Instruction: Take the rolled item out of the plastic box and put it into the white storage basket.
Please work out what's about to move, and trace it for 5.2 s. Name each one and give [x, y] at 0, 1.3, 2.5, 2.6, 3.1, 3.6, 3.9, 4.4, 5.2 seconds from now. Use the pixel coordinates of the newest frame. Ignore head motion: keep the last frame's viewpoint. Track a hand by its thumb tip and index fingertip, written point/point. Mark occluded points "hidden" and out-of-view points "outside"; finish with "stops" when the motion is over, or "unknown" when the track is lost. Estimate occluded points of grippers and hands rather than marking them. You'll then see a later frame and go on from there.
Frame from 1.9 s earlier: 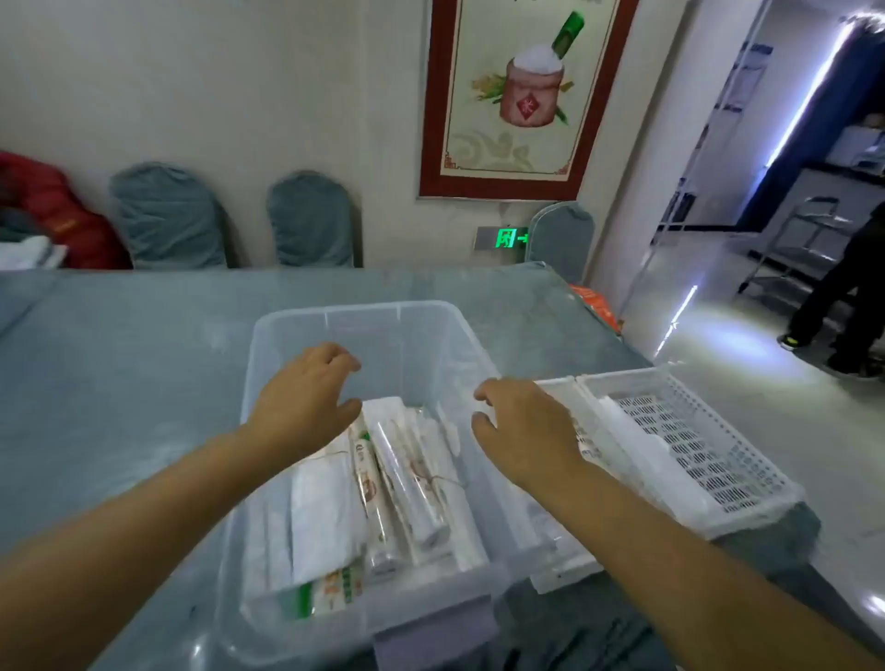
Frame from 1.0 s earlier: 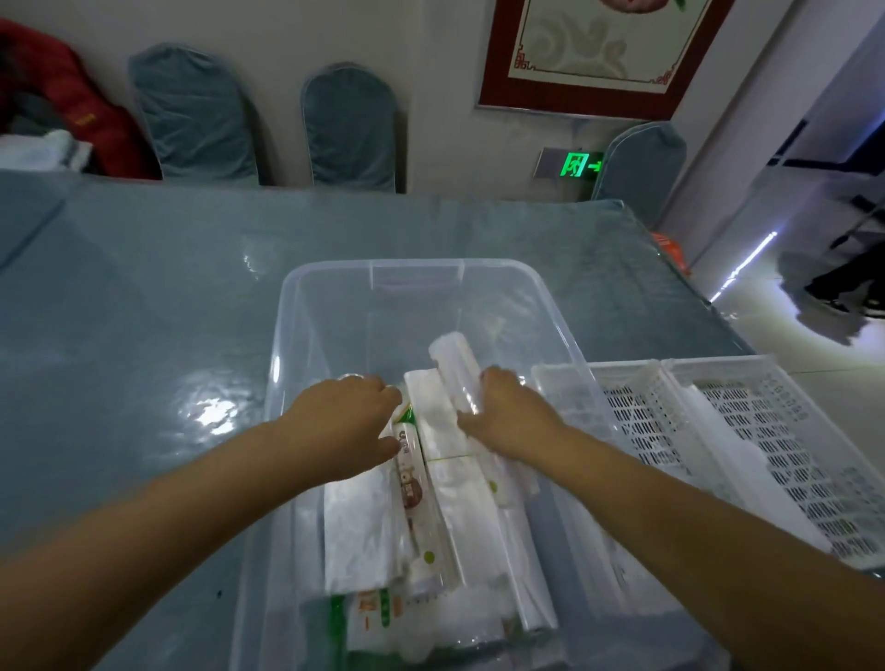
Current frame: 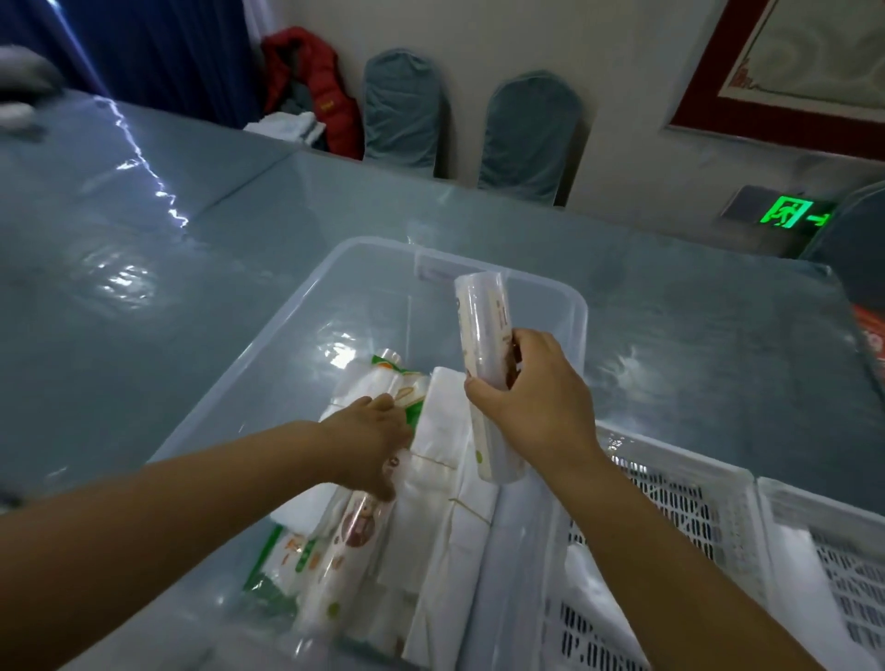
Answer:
wrapped bag roll with cartoon label: [489, 376] [827, 500] [708, 565] [698, 565] [739, 546] [767, 550] [736, 546] [611, 591] [623, 603]
wrapped bag roll with cartoon label: [357, 526] [698, 568] [642, 661] [648, 667] [641, 667] stops
loose roll of clear plastic bags: hidden [646, 612] [646, 612] [646, 612] [674, 623] [681, 590] [666, 547] [642, 531] [642, 531]
left hand: [400, 495]/[410, 444] [702, 500]/[666, 447] [610, 624]/[585, 589] [612, 637]/[596, 599] [649, 617]/[668, 564] [646, 560]/[650, 565] [637, 525]/[635, 503] [592, 560]/[596, 530] [640, 622]/[617, 593]
right hand: [464, 377]/[496, 344] [787, 526]/[868, 455] [744, 625]/[738, 552] [733, 621]/[726, 554] [771, 592]/[782, 550] [811, 589]/[821, 546] [789, 590]/[793, 545] [659, 610]/[647, 579] [662, 658]/[648, 587]

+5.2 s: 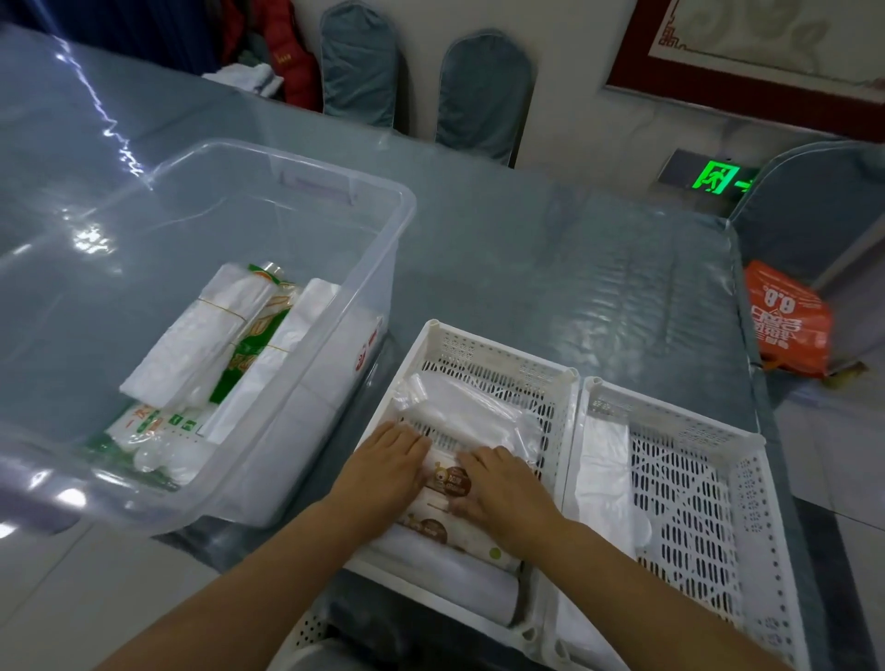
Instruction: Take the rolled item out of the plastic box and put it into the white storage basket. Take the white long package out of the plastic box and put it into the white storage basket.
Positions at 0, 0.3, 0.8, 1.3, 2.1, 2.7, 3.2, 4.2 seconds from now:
short rubber-banded bundle of white bags: [198, 336] [198, 336] [198, 336] [198, 336] [182, 307] [276, 189] [645, 348] [770, 556]
left hand: [424, 468]/[421, 454] [450, 432]/[448, 401] [109, 235]/[126, 223] [86, 239]/[118, 228] [91, 242]/[119, 239] [253, 192]/[262, 189] [632, 367]/[665, 366] [610, 549]/[639, 564]
right hand: [444, 500]/[453, 452] [460, 420]/[454, 395] [290, 237]/[282, 226] [224, 283]/[231, 286] [177, 295]/[191, 294] [277, 188]/[283, 167] [636, 360]/[643, 339] [774, 562]/[792, 550]

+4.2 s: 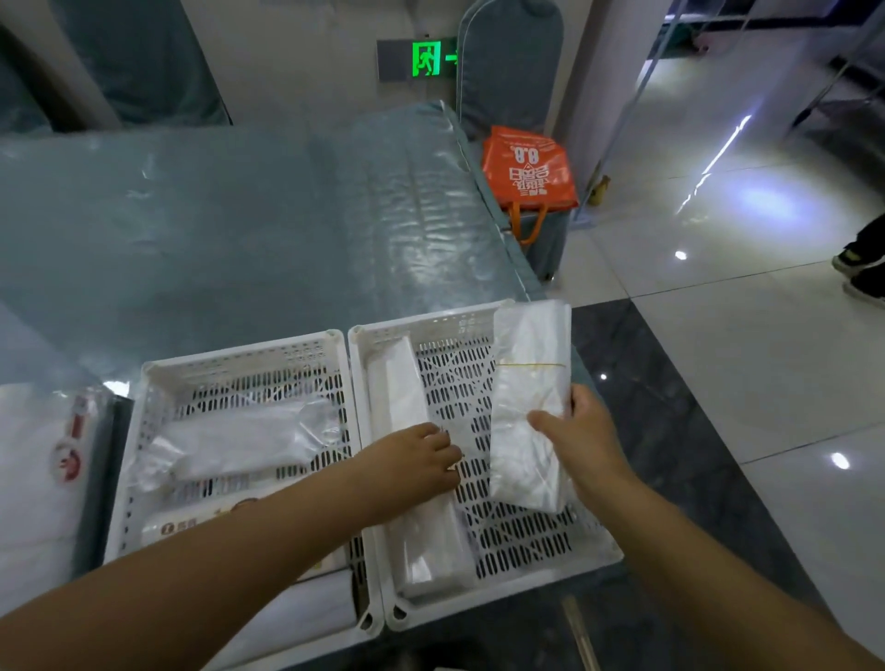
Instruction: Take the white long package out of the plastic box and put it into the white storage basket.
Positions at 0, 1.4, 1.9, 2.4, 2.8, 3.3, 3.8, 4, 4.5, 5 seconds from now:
short rubber-banded bundle of white bags: [530, 405] [668, 409] [639, 398] [638, 404] [625, 399] [552, 414] [511, 449] [488, 459] [437, 477] [434, 496]
flat folded white plastic bags: [412, 450] [528, 371] [481, 429] [480, 443] [514, 444] [503, 435] stops
flat stack of clear plastic bags: [429, 551] [429, 551] [429, 551] [429, 551] [429, 551] [429, 551] [421, 508] [417, 507] [365, 493] [380, 475]
left hand: [418, 482]/[446, 477] [533, 401]/[555, 401] [482, 449]/[492, 450] [455, 411]/[426, 376] [502, 426]/[492, 409] [418, 437]/[454, 418] [422, 501]/[445, 498] [396, 497]/[414, 505] [354, 506]/[375, 509] [356, 480]/[385, 480]
right hand: [529, 412]/[539, 393] [662, 413]/[686, 397] [634, 406]/[651, 389] [633, 411]/[651, 398] [620, 404]/[639, 391] [552, 426]/[566, 406] [514, 463]/[526, 445] [489, 473]/[498, 455] [435, 481]/[446, 457] [451, 492]/[453, 491]

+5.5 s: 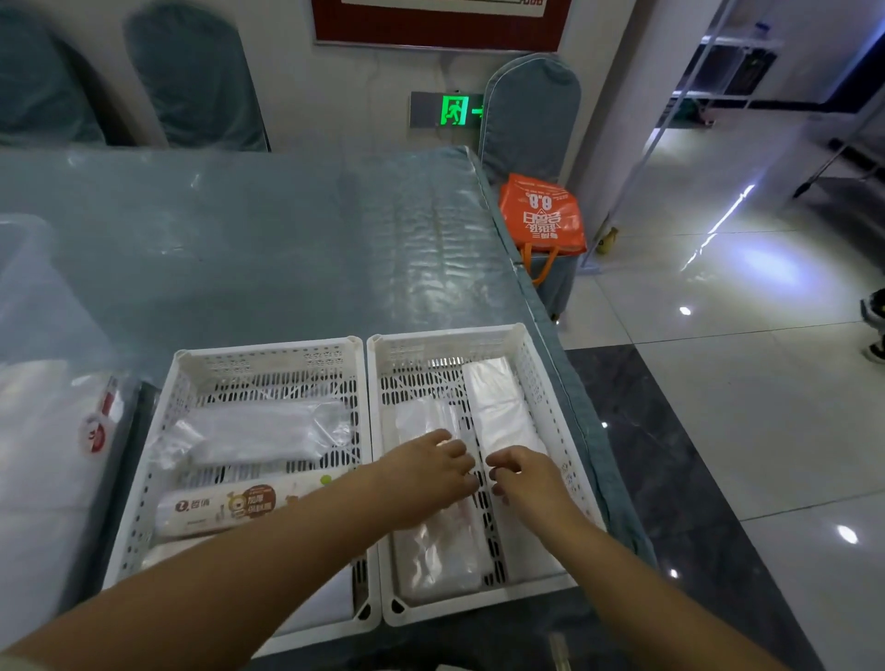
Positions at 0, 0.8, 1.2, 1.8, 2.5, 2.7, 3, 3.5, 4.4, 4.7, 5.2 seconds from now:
long rubber-banded bunch of white bags: [35, 477] [35, 477] [35, 477] [35, 477] outside outside outside outside outside [144, 249] [584, 400]
left hand: [437, 485]/[470, 477] [396, 440]/[435, 392] [163, 395]/[174, 342] outside outside outside outside outside outside [53, 240]/outside [492, 436]/[483, 420]
right hand: [499, 466]/[485, 455] [462, 458]/[449, 454] [295, 355]/[274, 350] outside outside outside outside outside outside [58, 244]/[121, 207] [560, 383]/[575, 363]

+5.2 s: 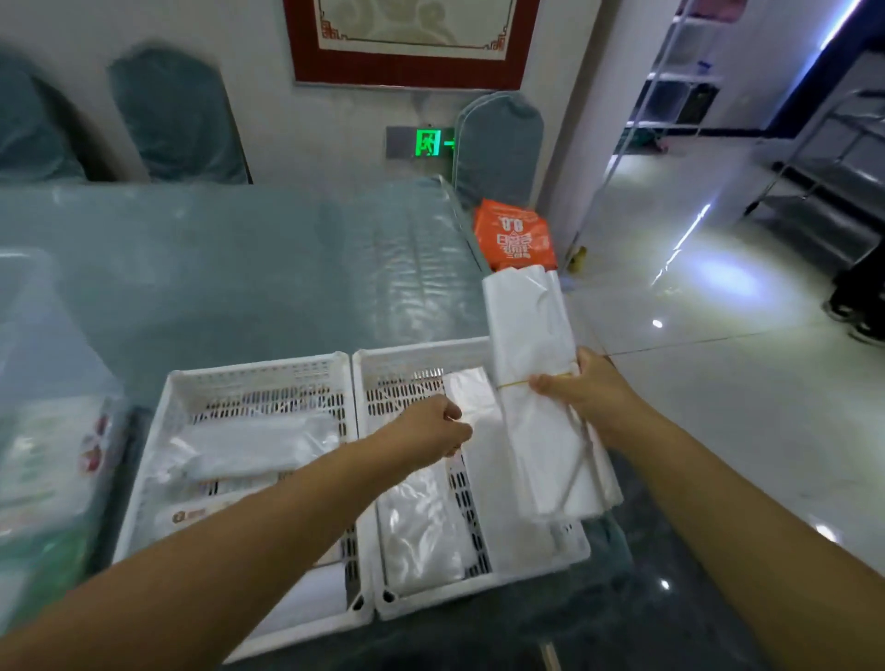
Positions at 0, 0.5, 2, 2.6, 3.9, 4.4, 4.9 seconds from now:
flat folded white plastic bags: [495, 470] [495, 470] [442, 426] [495, 447] [510, 422] [506, 435] [506, 435]
long rubber-banded bunch of white bags: [548, 394] [592, 430] [498, 451] [466, 426] stops
left hand: [469, 430]/[460, 418] [501, 458]/[472, 449] [429, 440]/[431, 390] [490, 470]/[476, 436] [460, 447]/[457, 431] [437, 434]/[435, 399] [359, 391]/[364, 377]
right hand: [526, 379]/[538, 362] [572, 418]/[592, 402] [525, 431]/[511, 410] [539, 433]/[526, 423] [472, 485]/[488, 412] [461, 486]/[473, 418] [413, 412]/[417, 392]

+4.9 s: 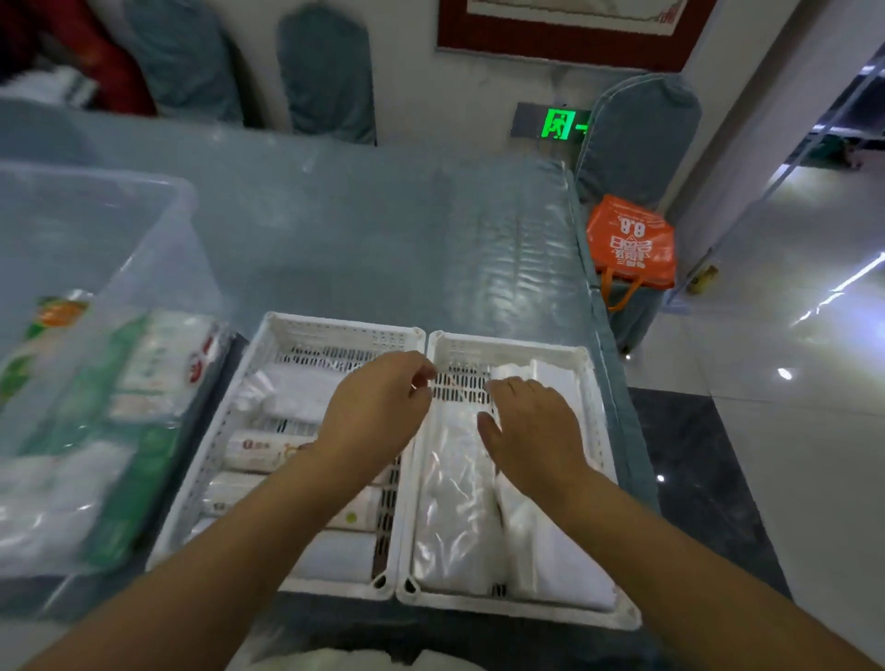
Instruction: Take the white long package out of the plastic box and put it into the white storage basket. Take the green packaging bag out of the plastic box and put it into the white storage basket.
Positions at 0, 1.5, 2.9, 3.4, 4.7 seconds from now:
green and white disposable glove packet: [39, 346] [1, 376] [23, 255] outside [315, 301]
green and white disposable glove packet: [159, 367] [159, 367] [64, 309] outside [333, 316]
left hand: [428, 379]/[436, 366] outside outside/[6, 263] outside [308, 283]/[319, 253]
right hand: [477, 414]/[487, 394] [22, 363]/[41, 354] [53, 214]/[78, 221] outside [344, 312]/[339, 238]

